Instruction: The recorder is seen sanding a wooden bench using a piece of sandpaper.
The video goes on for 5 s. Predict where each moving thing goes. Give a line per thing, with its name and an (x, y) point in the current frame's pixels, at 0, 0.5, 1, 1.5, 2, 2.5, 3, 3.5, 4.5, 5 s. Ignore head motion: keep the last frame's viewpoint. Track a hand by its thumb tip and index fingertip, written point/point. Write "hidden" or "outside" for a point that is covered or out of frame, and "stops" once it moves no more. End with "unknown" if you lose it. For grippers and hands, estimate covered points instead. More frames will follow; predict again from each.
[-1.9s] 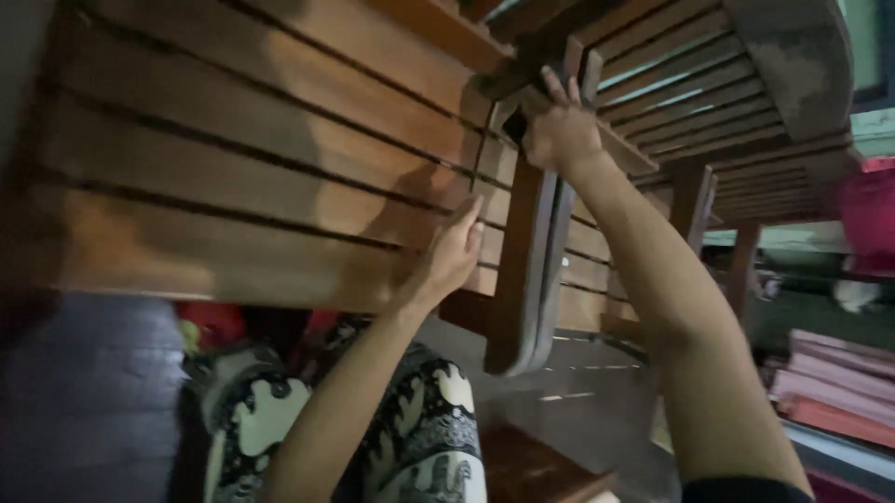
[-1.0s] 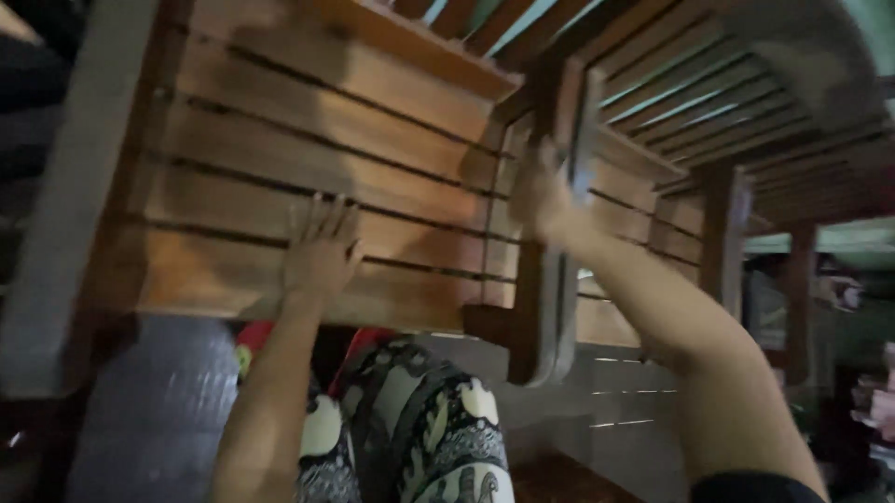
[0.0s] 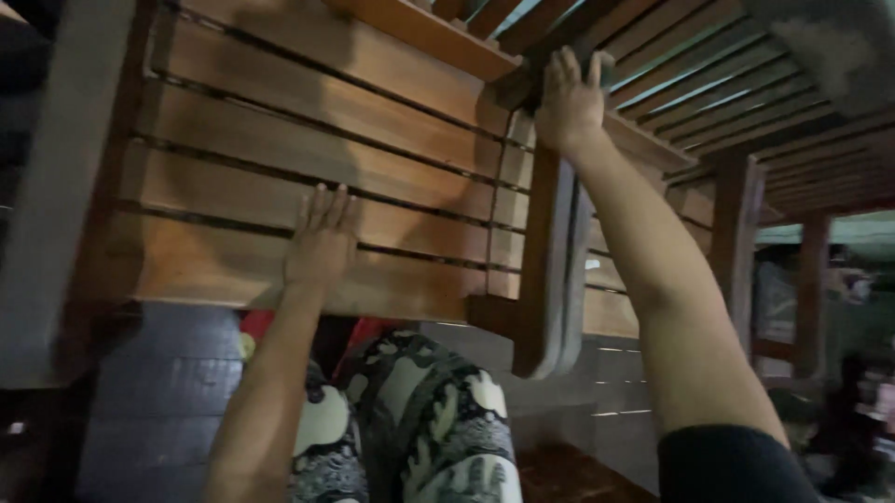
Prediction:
black sandpaper sheet: (538, 81) (539, 154) (537, 230) (525, 247) (521, 241) (525, 225) (522, 294) (523, 298) (518, 300) (523, 253)
left hand: (353, 231)/(352, 195) (358, 239)/(353, 199) (350, 265)/(347, 227) (329, 286)/(331, 243) (334, 298)/(333, 244) stops
right hand: (543, 115)/(546, 74) (540, 182)/(530, 146) (549, 242)/(525, 225) (537, 266)/(529, 252) (523, 294)/(516, 277) (523, 285)/(526, 278) (519, 283)/(518, 267) (522, 317)/(509, 283) (522, 333)/(506, 298) (517, 303)/(513, 280)

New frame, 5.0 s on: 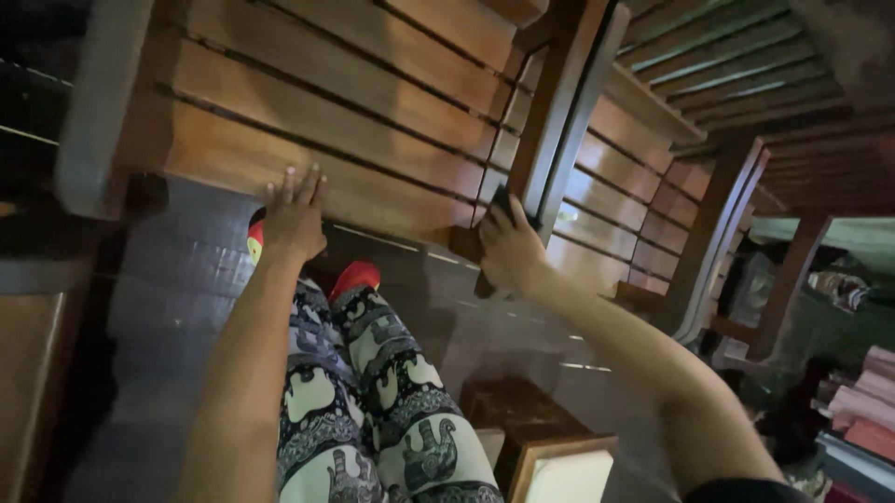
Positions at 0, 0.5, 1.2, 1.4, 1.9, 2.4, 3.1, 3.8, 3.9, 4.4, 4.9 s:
black sandpaper sheet: (506, 210) (529, 128) (550, 56) (528, 157) (505, 241) (448, 198) (349, 123) (349, 258) (347, 263) (340, 178) (275, 146)
left hand: (314, 233)/(321, 175) (317, 238)/(320, 178) (308, 236)/(314, 169) (300, 227)/(313, 168) (260, 233)/(278, 185) (112, 107)/(43, 21) (137, 129)/(91, 28) (292, 253)/(283, 229) (292, 254)/(276, 227) (256, 185)/(244, 138) (206, 126)/(188, 96)
right hand: (492, 256)/(493, 234) (501, 179)/(513, 161) (524, 88)/(540, 80) (501, 210)/(509, 190) (492, 274)/(491, 235) (435, 221)/(445, 203) (379, 137)/(363, 105) (400, 286)/(361, 262) (403, 280)/(375, 252) (387, 201)/(349, 167) (306, 145)/(264, 120)

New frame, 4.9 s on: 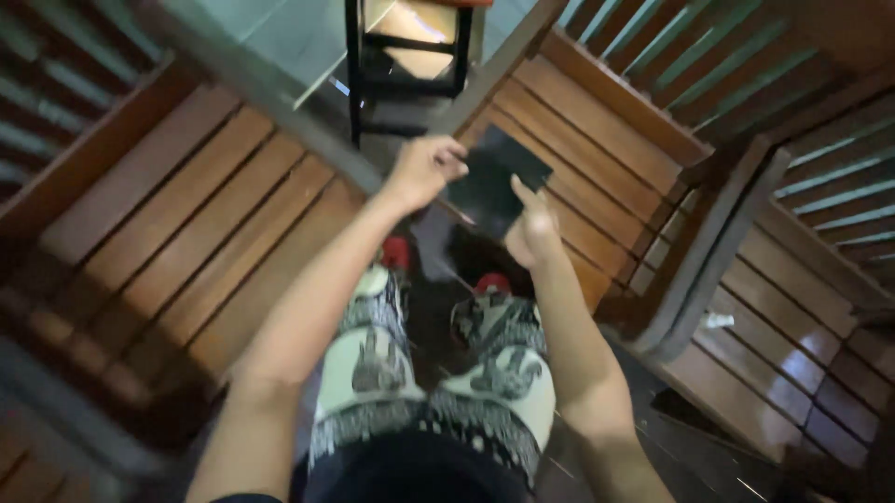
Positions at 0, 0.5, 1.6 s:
black sandpaper sheet: (495, 182) (535, 187) (549, 206)
small white spray bottle: (716, 321) (716, 321) (801, 304)
left hand: (463, 168)/(461, 153) (523, 168)/(529, 157) (526, 174)/(555, 183)
right hand: (515, 175)/(496, 162) (567, 181)/(569, 168) (778, 287)/(800, 287)

